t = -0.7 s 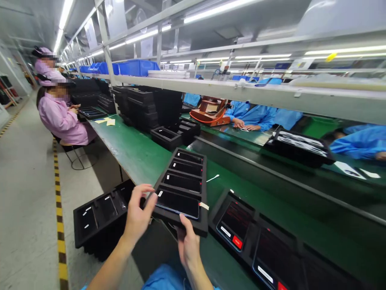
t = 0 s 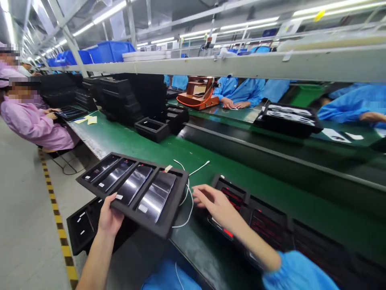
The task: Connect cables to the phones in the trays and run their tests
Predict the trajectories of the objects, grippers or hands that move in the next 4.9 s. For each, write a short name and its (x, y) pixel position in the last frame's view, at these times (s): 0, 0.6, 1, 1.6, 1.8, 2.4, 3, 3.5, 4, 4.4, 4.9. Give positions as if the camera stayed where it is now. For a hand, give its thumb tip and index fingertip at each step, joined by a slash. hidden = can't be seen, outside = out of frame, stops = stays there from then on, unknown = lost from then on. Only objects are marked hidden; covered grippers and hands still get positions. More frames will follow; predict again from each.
black foam phone tray: (133, 189) (125, 163) (135, 165) (154, 176) stops
bunch of white charging cables: (188, 193) (179, 197) (187, 196) (171, 222) (163, 225) (165, 221) (173, 221) (183, 226) (188, 224) (193, 227) (184, 227)
blue-edged smartphone: (156, 196) (154, 161) (165, 159) (183, 164) (183, 164) (185, 166) (188, 174) (188, 174) (192, 179) (192, 180) (194, 181)
blue-edged smartphone: (133, 184) (133, 161) (145, 162) (164, 173) stops
blue-edged smartphone: (115, 175) (115, 160) (123, 164) (141, 176) stops
left hand: (118, 193)/(123, 188) (117, 169)/(122, 165) (137, 174)/(139, 172) (171, 202)/(174, 211) (173, 197)/(176, 209) (172, 192)/(176, 197) (183, 203)/(191, 210) (193, 198)/(191, 211) (214, 210)/(207, 207) (215, 227)/(209, 220) (208, 228)/(200, 218)
right hand: (191, 185)/(189, 193) (184, 177)/(187, 170) (194, 166)/(193, 159) (166, 203)/(164, 205) (173, 178)/(171, 179) (182, 166)/(185, 169) (180, 185)/(188, 195) (181, 190)/(190, 194) (189, 163)/(191, 166) (184, 163)/(186, 165) (180, 164)/(185, 166)

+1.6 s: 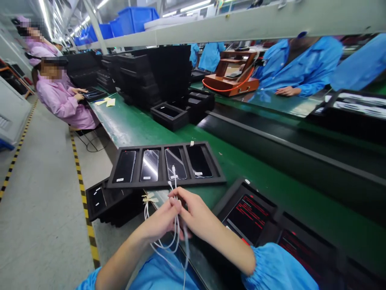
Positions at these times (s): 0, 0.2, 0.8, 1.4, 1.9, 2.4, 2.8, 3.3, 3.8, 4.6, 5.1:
bunch of white charging cables: (176, 222) (167, 222) (169, 219) (178, 220) (190, 228) (196, 225) (203, 230) (193, 227) (169, 219) (187, 213) (194, 231)
blue-edged smartphone: (199, 161) (199, 161) (200, 161) (203, 172) (203, 172) (206, 177) (206, 178) (209, 180) (209, 180) (254, 196) (254, 196)
left hand: (178, 202)/(181, 210) (181, 197)/(183, 208) (180, 190)/(185, 195) (192, 204)/(201, 212) (205, 201)/(201, 213) (229, 218)/(220, 212) (227, 238)/(221, 228) (218, 236)/(210, 222) (190, 211)/(178, 215) (204, 176)/(200, 182) (205, 189)/(198, 190)
right hand: (172, 200)/(170, 202) (185, 173)/(182, 174) (196, 160)/(200, 164) (192, 185)/(199, 196) (191, 189)/(201, 194) (206, 159)/(207, 162) (199, 157)/(202, 160) (195, 158)/(201, 161) (195, 158)/(200, 160) (197, 148)/(191, 159) (191, 197)/(197, 213)

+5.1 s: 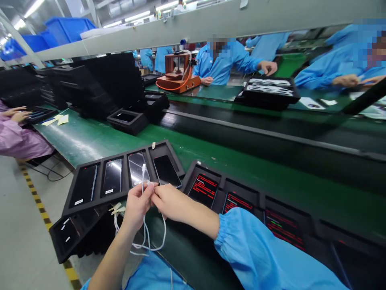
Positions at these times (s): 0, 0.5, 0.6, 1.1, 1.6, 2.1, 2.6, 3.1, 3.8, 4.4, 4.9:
bunch of white charging cables: (147, 226) (159, 241) (161, 240) (158, 242) (162, 242) (133, 242) (123, 248) (123, 248) (131, 248) (141, 246) (132, 246)
blue-edged smartphone: (139, 169) (139, 169) (139, 169) (139, 169) (139, 169) (139, 169) (137, 170) (140, 170) (140, 178) stops
left hand: (151, 183)/(154, 186) (170, 191)/(175, 201) (175, 193)/(179, 203) (177, 193)/(177, 197) (176, 191)/(173, 196) (137, 191)/(145, 204) (125, 189)/(135, 191) (122, 195)/(134, 198) (128, 201)/(144, 201) (133, 194)/(146, 198) (132, 194)/(146, 199)
right hand: (148, 194)/(153, 207) (157, 159)/(157, 157) (155, 159)/(157, 159) (156, 158)/(159, 158) (160, 158)/(162, 159) (138, 170)/(146, 180) (135, 166)/(140, 163) (134, 161)/(141, 162) (133, 164)/(139, 161) (129, 170)/(139, 162) (131, 171)/(138, 162)

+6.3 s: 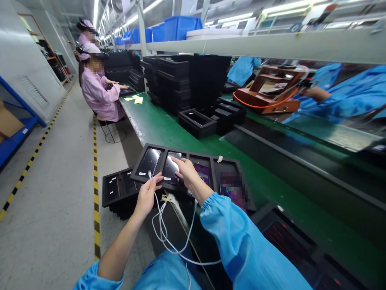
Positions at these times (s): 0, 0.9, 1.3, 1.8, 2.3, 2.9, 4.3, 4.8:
bunch of white charging cables: (164, 232) (167, 244) (167, 243) (180, 232) stops
single white test cable: (189, 276) (189, 276) (189, 276) (189, 276) (189, 276) (189, 276) outside outside
blue-edged smartphone: (172, 168) (171, 181) (171, 179) (176, 174) stops
left hand: (157, 177)/(164, 178) (170, 197)/(174, 200) (174, 193)/(176, 200) (181, 196)/(176, 205) outside/(301, 281) (258, 244)/(255, 233) outside outside
right hand: (170, 157)/(172, 159) (166, 172)/(171, 161) (166, 172)/(171, 162) (283, 217)/(271, 202) unknown

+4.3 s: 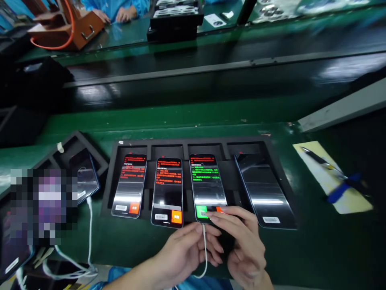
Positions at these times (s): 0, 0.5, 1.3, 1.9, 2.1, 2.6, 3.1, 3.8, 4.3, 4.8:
single white test cable: (206, 250) (206, 246) (205, 235) (206, 237) (206, 236) (208, 238) (206, 236) (203, 236) stops
left hand: (203, 226)/(219, 235) (202, 227)/(217, 234) (203, 229)/(208, 235) (202, 229)/(205, 237) (201, 228)/(207, 235) (203, 229)/(211, 234) (202, 230)/(209, 236) stops
right hand: (250, 274)/(210, 220) (240, 274)/(206, 219) (256, 220)/(254, 198) (240, 187)/(262, 172) (237, 188)/(258, 175) (276, 218)/(275, 196) (294, 206)/(270, 186) (252, 168)/(248, 149) (251, 177)/(249, 151) (251, 173)/(248, 151)

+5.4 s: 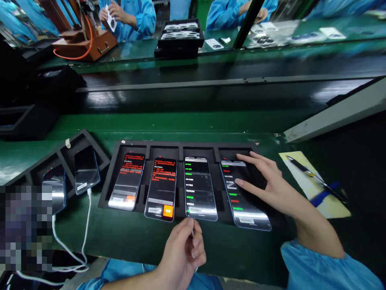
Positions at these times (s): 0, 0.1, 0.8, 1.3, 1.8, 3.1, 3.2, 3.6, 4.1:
single white test cable: (193, 237) (194, 237) (224, 242) (245, 260) (252, 262) (254, 261) (253, 259) (250, 256) (247, 246)
left hand: (194, 218)/(195, 231) (195, 219)/(196, 233) (225, 237)/(227, 257) (249, 234)/(252, 248) (250, 227)/(261, 242) (255, 228)/(259, 246) (254, 227)/(258, 244) (253, 232)/(257, 246) (257, 234)/(258, 250)
right hand: (237, 179)/(237, 158) (239, 174)/(238, 158) (246, 164)/(237, 158) (249, 164)/(237, 158) (248, 164)/(237, 163) (243, 181)/(242, 160) (244, 182)/(242, 160) (241, 189)/(238, 164) (237, 193)/(236, 165)

